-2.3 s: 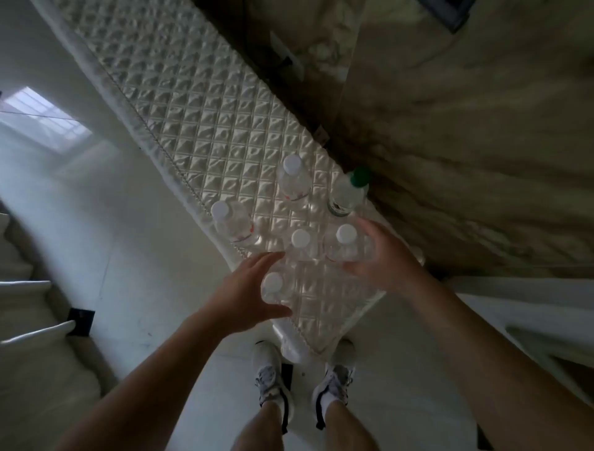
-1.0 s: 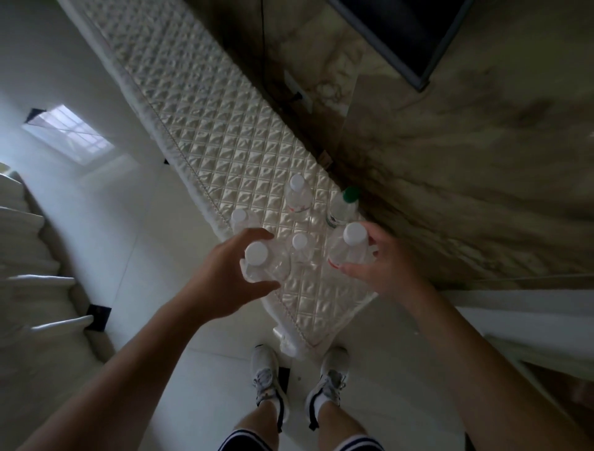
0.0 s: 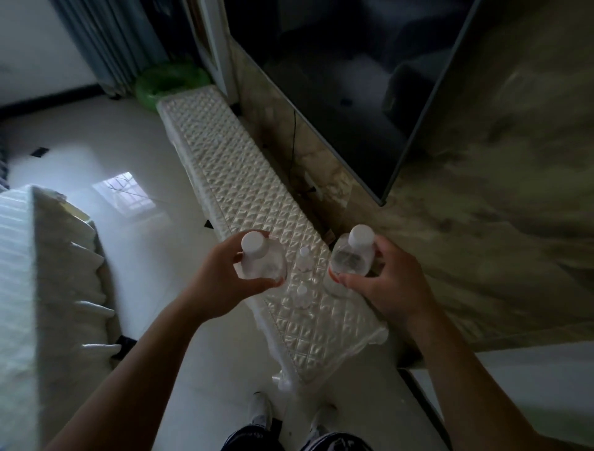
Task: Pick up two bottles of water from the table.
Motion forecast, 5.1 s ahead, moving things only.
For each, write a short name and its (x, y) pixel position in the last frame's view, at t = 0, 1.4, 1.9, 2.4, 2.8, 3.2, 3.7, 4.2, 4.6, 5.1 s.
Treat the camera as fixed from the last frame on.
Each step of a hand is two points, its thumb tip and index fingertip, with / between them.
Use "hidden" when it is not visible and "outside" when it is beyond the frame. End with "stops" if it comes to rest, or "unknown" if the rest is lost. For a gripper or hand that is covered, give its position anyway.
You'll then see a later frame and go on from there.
clear water bottle with white cap: (262, 259) outside outside (20, 116) (18, 88) outside (3, 47) outside outside outside
clear water bottle with white cap: (352, 258) (72, 199) (67, 142) (75, 91) (77, 76) (51, 56) (51, 39) (28, 17) outside outside
left hand: (280, 283)/(272, 235) (1, 231)/outside (15, 179)/outside (34, 128)/(16, 97) (27, 92)/(21, 75) outside (11, 55)/(4, 37) outside outside outside
right hand: (335, 275)/(351, 243) (50, 216)/(78, 186) (50, 154)/(73, 132) (62, 99)/(79, 83) (65, 84)/(81, 70) (38, 62)/(56, 51) (39, 43)/(55, 35) (18, 20)/(32, 12) outside outside

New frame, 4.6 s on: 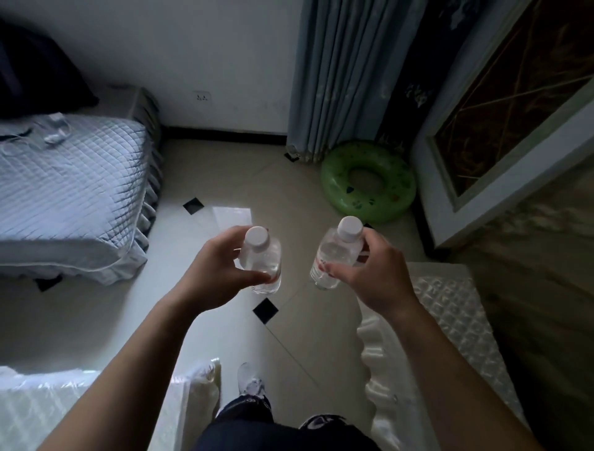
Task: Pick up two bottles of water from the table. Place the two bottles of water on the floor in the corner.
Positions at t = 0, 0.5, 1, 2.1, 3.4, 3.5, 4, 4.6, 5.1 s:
clear water bottle with white cap: (262, 259) (220, 117) (219, 33) outside (141, 17) (148, 34) (171, 97) (177, 114) (179, 119)
clear water bottle with white cap: (337, 252) (280, 142) (264, 59) outside (169, 37) (175, 53) (191, 110) (194, 127) (192, 126)
left hand: (272, 279)/(268, 234) (237, 165)/(235, 137) (232, 85)/(225, 68) (156, 12)/outside (153, 51)/(153, 42) (159, 66)/(159, 55) (181, 116)/(178, 110) (186, 130)/(183, 124) (186, 135)/(184, 128)
right hand: (323, 267)/(344, 237) (275, 164)/(292, 146) (260, 84)/(270, 66) (181, 13)/(192, 6) (168, 51)/(179, 47) (173, 66)/(183, 62) (189, 115)/(196, 118) (191, 132)/(200, 133) (189, 130)/(199, 134)

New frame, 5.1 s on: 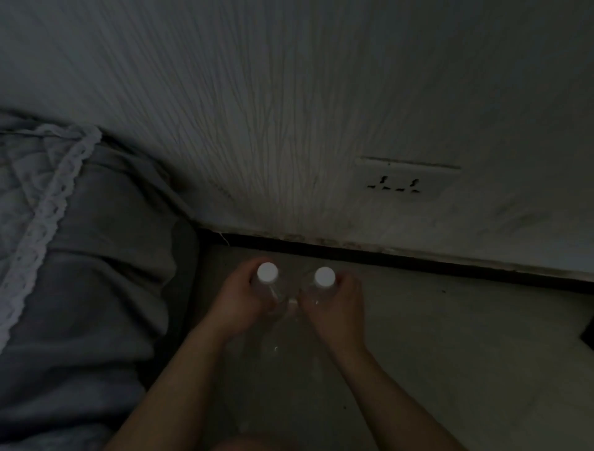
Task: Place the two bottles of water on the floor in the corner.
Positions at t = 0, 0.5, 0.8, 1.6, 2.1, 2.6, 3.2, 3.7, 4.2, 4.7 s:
clear water bottle with white cap: (270, 285) (272, 289) (262, 293) (262, 293) (262, 293) (262, 293) (262, 293) (262, 293) (262, 293) hidden
left hand: (282, 299)/(276, 264) (282, 305)/(276, 264) (282, 300)/(276, 259) (243, 189)/(211, 104) unknown
right hand: (300, 292)/(325, 283) (298, 297)/(329, 281) (301, 300)/(332, 270) (469, 226)/(485, 177) unknown

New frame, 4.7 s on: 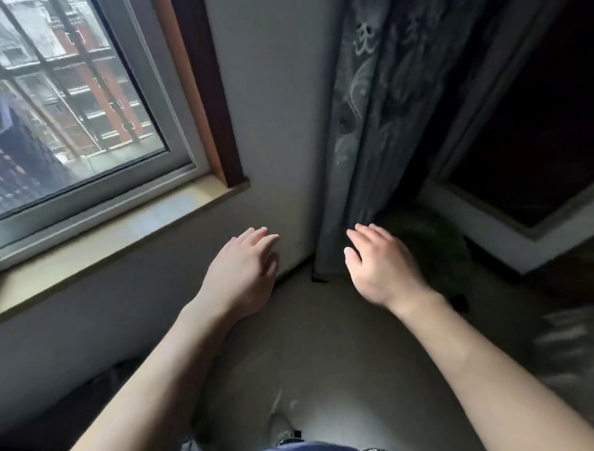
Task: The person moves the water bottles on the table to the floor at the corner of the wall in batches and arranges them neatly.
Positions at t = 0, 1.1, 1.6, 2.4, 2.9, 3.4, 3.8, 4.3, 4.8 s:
left hand: (272, 253)/(273, 246) outside outside outside outside outside outside unknown
right hand: (349, 249)/(352, 237) outside outside outside outside unknown

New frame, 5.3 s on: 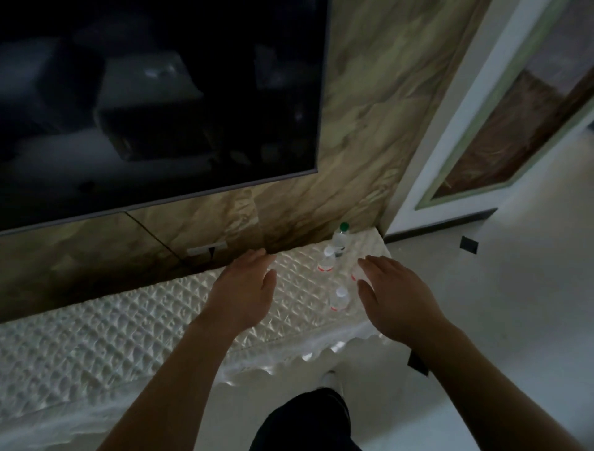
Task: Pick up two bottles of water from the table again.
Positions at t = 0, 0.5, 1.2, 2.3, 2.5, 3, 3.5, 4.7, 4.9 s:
clear water bottle with white cap: (339, 299) (339, 299) (339, 299) (339, 299) (339, 299) (339, 299) (339, 295) (380, 225) (396, 212)
clear water bottle with white cap: (359, 272) (359, 272) (359, 272) (359, 272) (359, 272) (359, 272) (362, 268) (406, 189) (426, 171)
left hand: (272, 267)/(274, 251) (307, 223)/(303, 213) (362, 228)/(348, 220) (349, 283)/(324, 278) (350, 287)/(321, 281) (353, 297)/(326, 291) (352, 294)/(328, 288) (403, 229)/(364, 215) (420, 218)/(378, 202)
right hand: (359, 279)/(358, 257) (381, 219)/(377, 206) (414, 194)/(399, 190) (369, 261)/(357, 249) (370, 271)/(354, 253) (369, 280)/(348, 262) (368, 279)/(352, 262) (411, 206)/(393, 176) (429, 192)/(413, 157)

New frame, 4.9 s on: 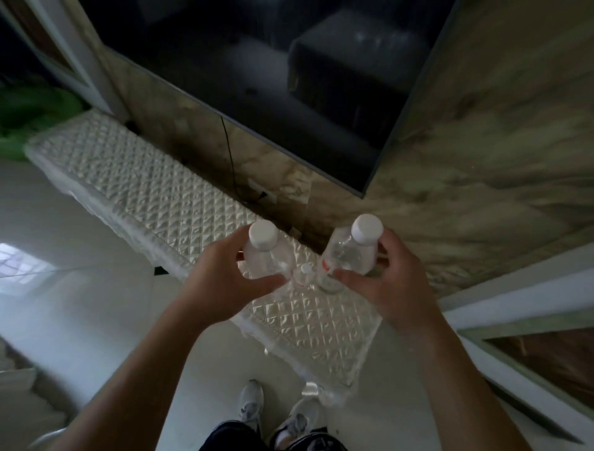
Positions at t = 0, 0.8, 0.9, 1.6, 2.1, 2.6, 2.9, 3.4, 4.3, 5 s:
clear water bottle with white cap: (269, 253) (106, 247) (57, 246) outside outside outside outside outside outside outside
clear water bottle with white cap: (350, 253) (189, 231) (142, 226) outside outside outside outside outside outside outside
left hand: (288, 283)/(271, 233) (119, 274)/(109, 214) (66, 273)/(59, 215) outside outside outside outside outside outside outside
right hand: (332, 274)/(354, 229) (172, 251)/(187, 197) (122, 248)/(142, 190) outside outside outside outside outside outside outside

